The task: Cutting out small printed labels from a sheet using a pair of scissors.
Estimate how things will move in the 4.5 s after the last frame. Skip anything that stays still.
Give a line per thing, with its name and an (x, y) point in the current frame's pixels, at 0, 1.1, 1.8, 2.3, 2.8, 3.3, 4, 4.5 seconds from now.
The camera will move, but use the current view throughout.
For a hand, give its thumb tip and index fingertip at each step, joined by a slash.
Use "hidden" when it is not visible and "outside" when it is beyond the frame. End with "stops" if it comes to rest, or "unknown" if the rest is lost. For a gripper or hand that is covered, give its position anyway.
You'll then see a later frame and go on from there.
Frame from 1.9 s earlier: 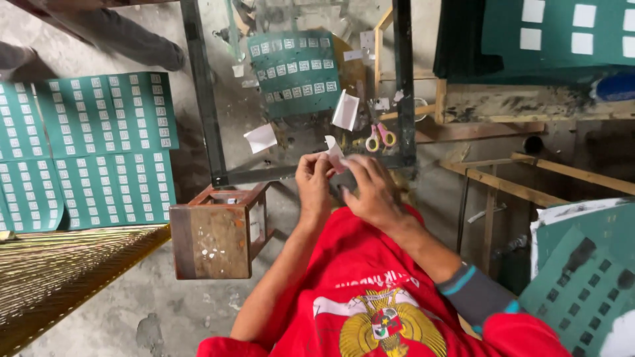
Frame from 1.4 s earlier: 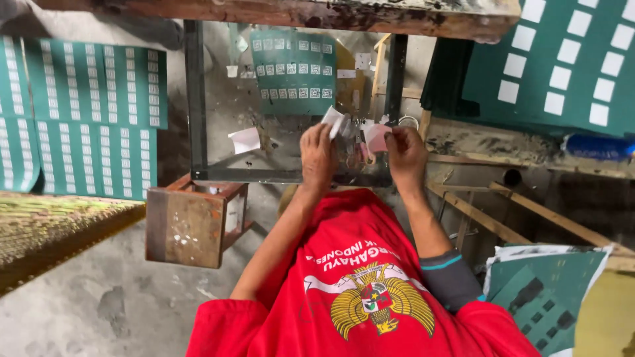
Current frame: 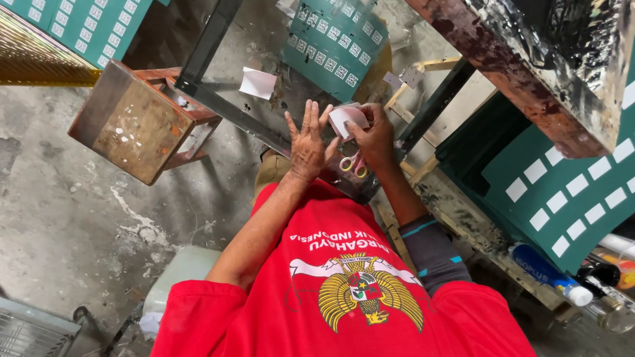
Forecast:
left hand: (338, 138)/(320, 106) (340, 139)/(316, 105) (340, 137)/(333, 114) (346, 131)/(336, 112) (347, 130)/(334, 102) (345, 137)/(335, 104) (279, 97)/(253, 76) (268, 97)/(261, 77)
right hand: (347, 123)/(360, 110) (343, 127)/(363, 107) (345, 125)/(385, 81) (347, 119)/(381, 86) (364, 106)/(400, 78) (346, 128)/(349, 102) (325, 96)/(322, 82) (288, 98)/(284, 92)

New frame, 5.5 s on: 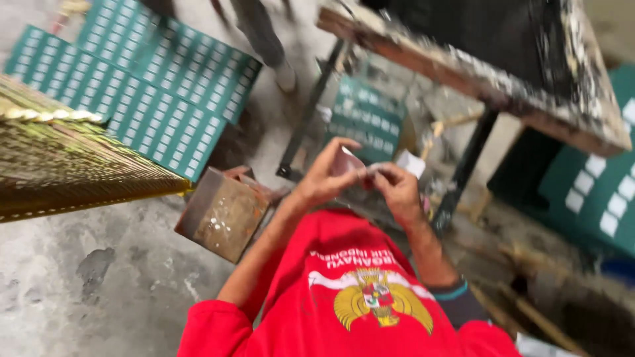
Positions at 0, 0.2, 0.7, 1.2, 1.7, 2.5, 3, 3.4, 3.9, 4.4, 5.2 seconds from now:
white sticker square: (347, 163) (352, 166) (364, 162) (364, 158) (363, 161) (392, 193) (404, 194) (415, 195) (407, 198) (425, 190) (411, 170)
left hand: (362, 175)/(358, 151) (369, 174)/(365, 150) (378, 171)/(374, 146) (376, 168)/(373, 143) (376, 173)/(374, 144) (385, 200)/(383, 199) (394, 197)/(393, 198) (413, 201)/(413, 198) (392, 196)/(391, 200) (421, 211)/(427, 199) (406, 179)/(394, 177)
right hand: (377, 176)/(368, 174) (382, 177)/(374, 171) (388, 177)/(381, 172) (384, 174)/(379, 170) (383, 178)/(378, 174) (389, 208)/(388, 203) (459, 245)/(458, 238) (415, 209)/(412, 205) (455, 235)/(451, 232) (424, 202)/(426, 201) (416, 166)/(418, 163)

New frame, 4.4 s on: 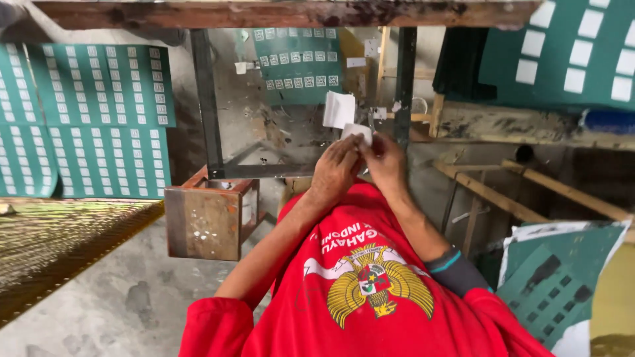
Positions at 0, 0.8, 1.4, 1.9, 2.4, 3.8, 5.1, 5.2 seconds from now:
white sticker square: (356, 135) (338, 114) (339, 111) (339, 107) (337, 108) (332, 112) stops
left hand: (359, 161)/(358, 147) (340, 126)/(328, 128) (341, 123)/(320, 128) (341, 120)/(319, 125) (341, 118)/(315, 121) (368, 145)/(338, 123) stops
right hand: (363, 146)/(367, 142) (342, 107)/(345, 102) (343, 110)/(350, 99) (340, 115)/(350, 96) (339, 115)/(349, 96) (343, 102)/(335, 78) (344, 120)/(332, 102) (344, 124)/(330, 105)

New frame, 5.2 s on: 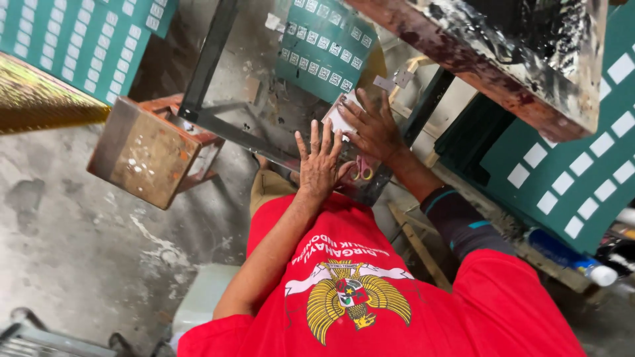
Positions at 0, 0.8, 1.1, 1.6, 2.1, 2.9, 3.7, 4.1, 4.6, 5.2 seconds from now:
pink and yellow scissors: (362, 167) (357, 167) (355, 167) (356, 167) (298, 168) (297, 153) (304, 159) (313, 155) (317, 154) (325, 152)
layered white sticker paper: (341, 118) (377, 132) (363, 129) (303, 126) (251, 112) (262, 111) (269, 121) (261, 127) (266, 127) (269, 129)
left hand: (353, 164)/(339, 130) (345, 131)/(338, 101) (336, 117)/(330, 110) (313, 120)/(313, 106) (281, 109)/(285, 103) (288, 113)/(283, 112) (297, 120)/(292, 117) (301, 122)/(298, 117) (305, 125)/(301, 119) (310, 128)/(307, 122)
right hand: (345, 131)/(343, 106) (347, 162)/(377, 132) (351, 182)/(363, 173) (351, 179)/(363, 165) (288, 177)/(294, 165) (284, 162)/(283, 149) (290, 167)/(291, 157) (297, 164)/(300, 153) (302, 160)/(306, 147) (310, 156)/(312, 145)

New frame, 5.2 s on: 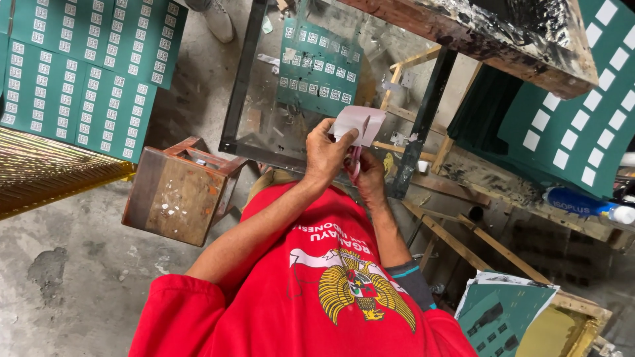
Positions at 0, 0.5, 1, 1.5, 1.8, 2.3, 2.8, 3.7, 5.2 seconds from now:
pink and yellow scissors: (357, 154) (359, 153) (361, 153) (363, 156) (362, 156) (364, 156) (398, 130) (386, 177) (377, 184)
layered white sticker paper: (358, 125) (361, 124) (366, 123) (369, 124) (368, 125) (361, 122) (358, 122) (355, 131) (354, 147)
left hand: (354, 130)/(349, 126) (358, 132)/(351, 128) (362, 131)/(356, 129) (366, 133)/(358, 129) (366, 133)/(359, 129) (359, 130)/(353, 127) (349, 123)/(352, 120) (350, 138)/(349, 137) (346, 155)/(345, 152)
right hand: (347, 160)/(347, 150) (351, 156)/(350, 149) (354, 154)/(354, 144) (355, 152)/(356, 144) (356, 151)/(356, 144) (359, 157)/(352, 153) (384, 133)/(393, 122) (383, 189)/(374, 174) (378, 204)/(370, 194)

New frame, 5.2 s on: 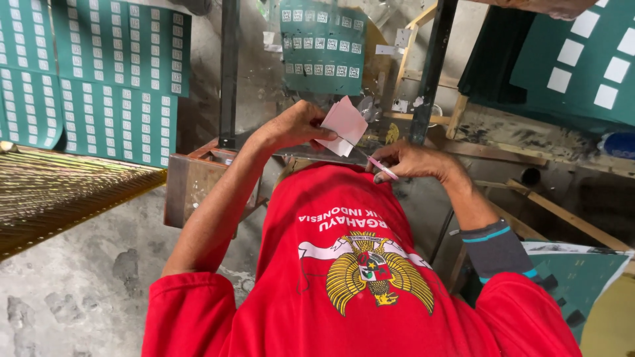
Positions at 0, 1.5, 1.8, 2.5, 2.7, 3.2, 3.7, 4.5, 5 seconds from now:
pink and yellow scissors: (373, 161) (348, 152) (350, 151) (355, 147) (354, 148) (387, 131) (378, 124) stops
layered white sticker paper: (343, 125) (331, 103) stops
narrow sticker strip: hidden (353, 124) (354, 124) (354, 133) (353, 132) (341, 130) stops
left hand: (333, 135)/(335, 131) (341, 124)/(338, 119) (342, 124)/(340, 121) (343, 132)/(341, 128) (343, 131)/(342, 128) (338, 134)/(338, 128) stops
right hand: (377, 182)/(370, 171) (346, 166)/(342, 157) (346, 167)/(345, 158) (347, 160)/(344, 157) (347, 160)/(344, 157) (373, 145)/(396, 134) (368, 141)/(367, 137) (349, 145)/(351, 138) (351, 146)/(352, 138)

